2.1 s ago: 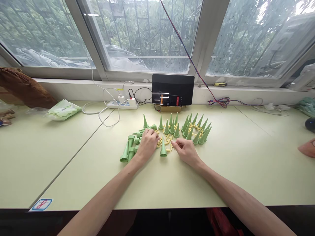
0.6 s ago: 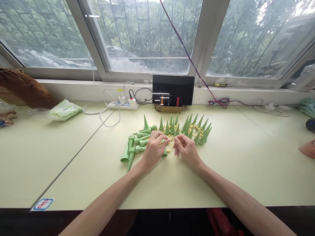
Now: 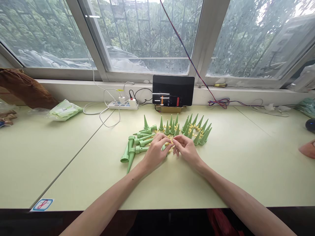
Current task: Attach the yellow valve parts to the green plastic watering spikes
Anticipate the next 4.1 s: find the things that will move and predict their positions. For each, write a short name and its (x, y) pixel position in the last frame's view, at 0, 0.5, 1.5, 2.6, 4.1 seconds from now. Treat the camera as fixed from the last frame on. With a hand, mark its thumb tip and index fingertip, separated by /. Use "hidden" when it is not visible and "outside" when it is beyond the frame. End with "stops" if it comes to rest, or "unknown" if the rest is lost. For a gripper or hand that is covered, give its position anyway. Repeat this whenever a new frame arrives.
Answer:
left hand: (172, 144)/(172, 145) (169, 143)/(173, 139) (169, 145)/(169, 147) (167, 140)/(170, 139) (167, 139)/(170, 138)

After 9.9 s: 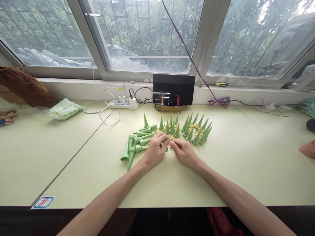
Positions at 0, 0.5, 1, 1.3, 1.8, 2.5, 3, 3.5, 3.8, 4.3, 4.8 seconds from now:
right hand: (170, 142)/(173, 151) (170, 143)/(170, 147) (170, 144)/(171, 149) (172, 143)/(174, 151) (170, 145)/(169, 144) (170, 145)/(172, 146) (171, 145)/(171, 148) (170, 144)/(170, 147) (170, 144)/(169, 143) (171, 145)/(170, 143) (171, 145)/(172, 144)

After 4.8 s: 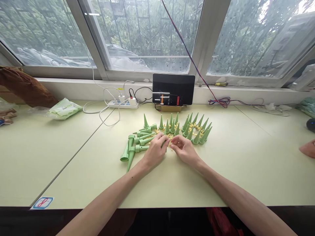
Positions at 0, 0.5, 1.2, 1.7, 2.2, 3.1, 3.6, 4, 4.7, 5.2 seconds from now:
green plastic watering spike: (163, 145) (164, 146) (163, 145) (163, 145) (165, 145) (165, 143) (155, 128) (155, 124) (157, 123) (157, 122)
left hand: (169, 140)/(170, 145) (167, 138)/(169, 143) (169, 139)/(169, 144) (169, 140)/(169, 145) (168, 142)/(169, 146) (168, 141)/(172, 139) (158, 128)/(157, 127) (156, 116)/(156, 119) (157, 120)/(157, 121) (146, 120)/(142, 118)
right hand: (170, 145)/(172, 144) (170, 143)/(172, 144) (170, 145)/(171, 143) (170, 146)/(172, 144) (169, 146)/(173, 145) (172, 139)/(174, 143) (170, 141)/(172, 149) stops

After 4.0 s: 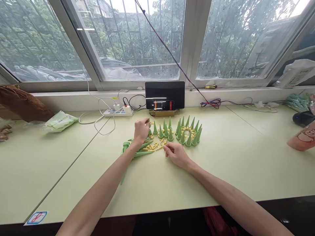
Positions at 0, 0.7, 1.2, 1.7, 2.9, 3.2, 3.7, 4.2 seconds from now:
green plastic watering spike: (139, 128) (139, 128) (139, 128) (142, 127) (149, 137) (150, 141) (151, 143) (153, 139)
left hand: (151, 122)/(151, 125) (152, 126)/(152, 127) (141, 127)/(138, 124) (148, 129)/(146, 129) (155, 141)/(154, 144) (158, 142)/(155, 145) (162, 138)/(161, 144) (160, 135)/(161, 139)

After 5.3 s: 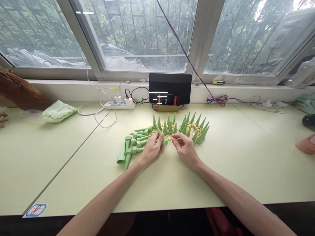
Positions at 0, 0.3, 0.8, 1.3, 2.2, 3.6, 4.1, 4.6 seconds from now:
left hand: (166, 134)/(162, 141) (168, 136)/(165, 142) (169, 138)/(165, 143) (170, 140)/(162, 145) (169, 141)/(169, 144) (168, 137)/(167, 138) (169, 139)/(168, 139) (170, 140)/(169, 138)

